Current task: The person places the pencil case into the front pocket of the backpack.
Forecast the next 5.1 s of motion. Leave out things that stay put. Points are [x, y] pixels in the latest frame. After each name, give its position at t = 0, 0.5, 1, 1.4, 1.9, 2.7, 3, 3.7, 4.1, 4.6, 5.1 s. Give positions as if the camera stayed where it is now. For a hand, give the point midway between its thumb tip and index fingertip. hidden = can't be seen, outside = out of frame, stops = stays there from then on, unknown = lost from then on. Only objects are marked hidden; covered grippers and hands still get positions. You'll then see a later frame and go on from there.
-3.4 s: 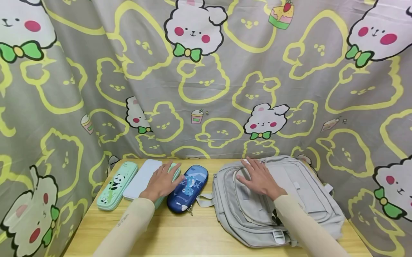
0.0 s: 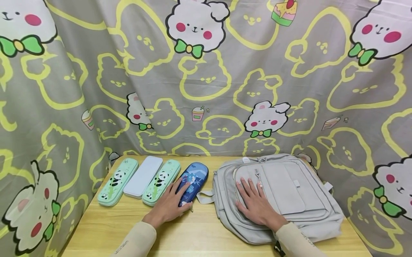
right hand: [237, 193] [238, 193] [238, 192] [238, 193] [237, 193] [238, 193] [239, 192] [238, 194] [242, 190] [254, 183] [271, 179]

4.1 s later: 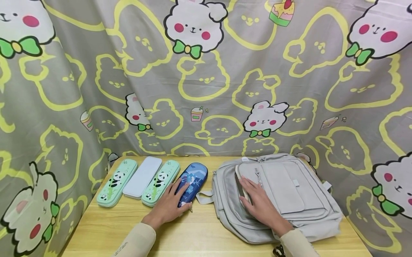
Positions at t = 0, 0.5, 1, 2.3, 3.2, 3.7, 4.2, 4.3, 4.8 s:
dark blue pencil case: [191, 183] [191, 183] [191, 183] [191, 183] [191, 183] [191, 183] [189, 182] [190, 181] [199, 181]
right hand: [241, 189] [253, 183] [270, 178] [279, 183] [274, 184] stops

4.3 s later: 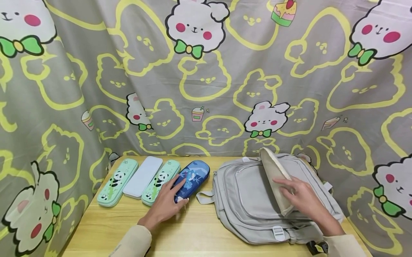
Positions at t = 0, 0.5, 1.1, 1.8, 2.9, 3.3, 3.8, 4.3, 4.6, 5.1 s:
dark blue pencil case: [191, 181] [200, 182] [220, 190] [241, 200] [254, 204] [255, 205] [254, 205] [253, 204] [254, 204] [259, 202]
left hand: [187, 190] [194, 191] [213, 199] [234, 208] [252, 210] [253, 211] [247, 209] [239, 206] [236, 206] [243, 202]
right hand: [278, 185] [277, 184] [275, 186] [274, 187] [268, 189] stops

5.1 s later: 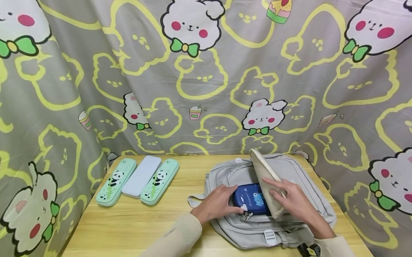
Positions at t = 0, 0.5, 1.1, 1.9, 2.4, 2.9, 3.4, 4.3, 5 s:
left hand: [241, 200] [251, 200] [257, 201] [257, 201] [242, 198] [223, 191] [200, 187] [172, 187] [157, 189]

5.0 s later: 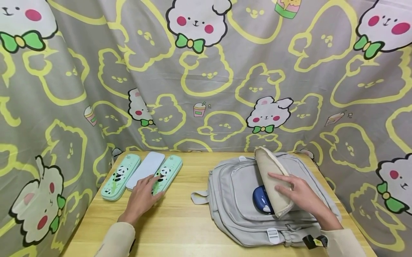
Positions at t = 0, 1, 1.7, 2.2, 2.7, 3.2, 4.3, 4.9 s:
mint green panda pencil case: [164, 176] [168, 179] [169, 177] [176, 172] [196, 174] [219, 177] [239, 180] [238, 180]
light gray backpack: [274, 198] [274, 199] [273, 199] [270, 200] [266, 201] [263, 203] stops
left hand: [160, 185] [163, 189] [161, 184] [167, 180] [184, 181] [207, 184] [237, 183] [234, 183]
right hand: [273, 181] [272, 181] [271, 179] [268, 180] [265, 182] [262, 183] stops

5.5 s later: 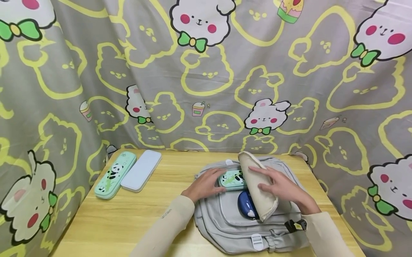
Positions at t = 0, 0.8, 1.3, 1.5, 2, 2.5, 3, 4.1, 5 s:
pale lavender pencil case: [141, 171] [141, 171] [141, 171] [141, 171] [141, 171] [141, 171] [141, 171] [141, 171] [149, 172]
left hand: [227, 181] [226, 181] [233, 180] [236, 179] [238, 180] [230, 177] [206, 175] [149, 176] [144, 182]
right hand: [254, 177] [258, 172] [260, 171] [259, 171] [257, 173] [260, 174] stops

